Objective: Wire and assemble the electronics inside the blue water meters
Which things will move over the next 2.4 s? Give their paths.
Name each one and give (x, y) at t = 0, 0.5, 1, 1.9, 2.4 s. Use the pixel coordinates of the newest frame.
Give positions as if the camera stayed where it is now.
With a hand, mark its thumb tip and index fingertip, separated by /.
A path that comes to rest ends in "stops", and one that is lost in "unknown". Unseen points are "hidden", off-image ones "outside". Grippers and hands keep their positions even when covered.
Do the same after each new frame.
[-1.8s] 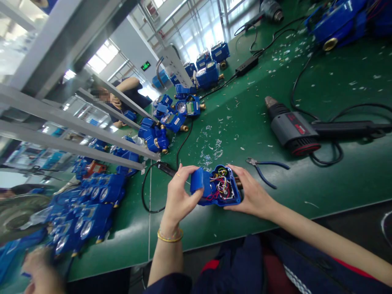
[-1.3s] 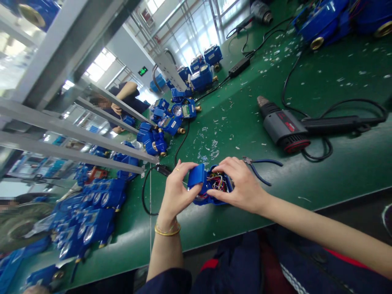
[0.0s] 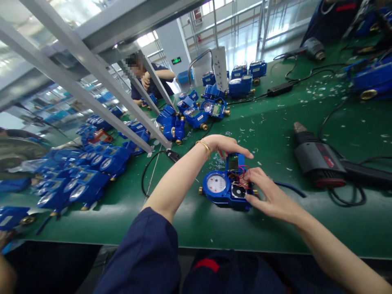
blue water meter body: (227, 189) (228, 185) (230, 195) (227, 201) (225, 202)
blue LCD electronics module: (235, 163) (249, 160) (226, 164) (230, 176) (225, 177)
left hand: (255, 159)/(238, 162) (232, 158)/(231, 172) (226, 186)/(223, 178) (224, 196)/(212, 187) (219, 189)/(212, 169)
right hand: (244, 190)/(245, 190) (243, 176)/(244, 181) (232, 159)/(235, 160) (238, 191)/(232, 193) (233, 193)/(226, 191)

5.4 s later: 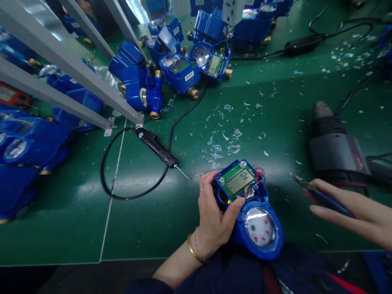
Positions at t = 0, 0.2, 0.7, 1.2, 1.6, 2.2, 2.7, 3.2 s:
blue water meter body: (252, 219) (246, 221) (238, 222) (247, 221) (250, 227) (247, 226) (259, 226) hidden
blue LCD electronics module: (237, 180) (218, 183) (202, 183) (214, 184) (230, 195) (246, 235) (238, 252) (277, 150)
blue-handled cutting pliers: hidden (285, 193) (262, 191) (270, 191) (287, 182) (292, 190) stops
left hand: (238, 199)/(219, 174) (216, 201)/(204, 178) (201, 202)/(189, 185) (219, 198)/(203, 182) (231, 212)/(215, 182) (225, 249)/(234, 240) (246, 259)/(246, 231) unknown

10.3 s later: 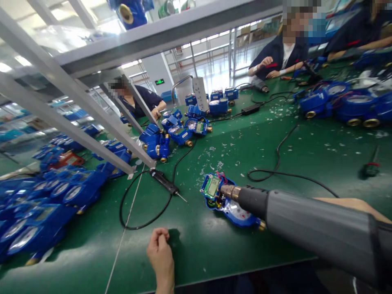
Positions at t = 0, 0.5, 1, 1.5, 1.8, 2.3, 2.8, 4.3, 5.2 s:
blue water meter body: (233, 207) (233, 207) (233, 207) (231, 206) (231, 194) (230, 200) (226, 200) (231, 215) (232, 219)
left hand: (163, 236)/(166, 238) (166, 220)/(164, 217) (197, 212)/(185, 198) (220, 211)/(215, 173) (217, 209)/(210, 177) (213, 210)/(206, 178) (214, 206)/(206, 176) (225, 207)/(223, 209) (217, 207)/(223, 205)

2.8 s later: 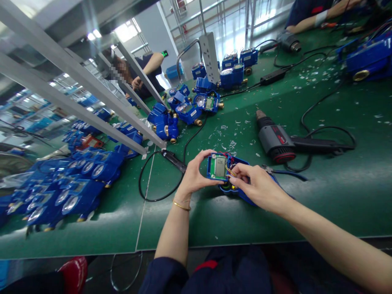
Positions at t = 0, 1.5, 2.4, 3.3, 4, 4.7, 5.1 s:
blue water meter body: (239, 178) (244, 193) (245, 197) stops
blue LCD electronics module: (218, 167) (232, 163) stops
left hand: (226, 184)/(216, 153) (237, 185)/(235, 187) (229, 184)/(235, 183) (229, 183)/(235, 179) (200, 173)/(211, 179) (232, 182)/(231, 183) (228, 181)/(228, 183)
right hand: (230, 178)/(233, 183) (234, 180)/(237, 185) (238, 180)/(244, 188) (240, 180)/(242, 188) (242, 185)/(244, 189) (234, 186)/(236, 186) (240, 177)/(241, 182)

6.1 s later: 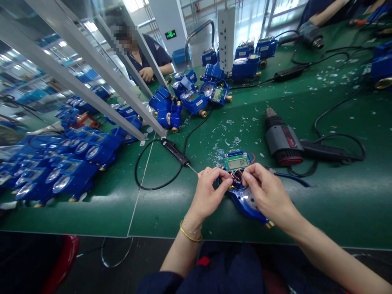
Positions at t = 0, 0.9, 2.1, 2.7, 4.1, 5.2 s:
left hand: (231, 180)/(231, 182) (232, 178)/(233, 178) (233, 175)/(234, 178) (235, 172)/(233, 179) (232, 173)/(228, 177) (216, 166)/(207, 154)
right hand: (244, 173)/(244, 181) (238, 181)/(241, 190) (245, 176)/(240, 176) (236, 179)/(241, 189) (231, 176)/(229, 176) (238, 179)/(239, 175)

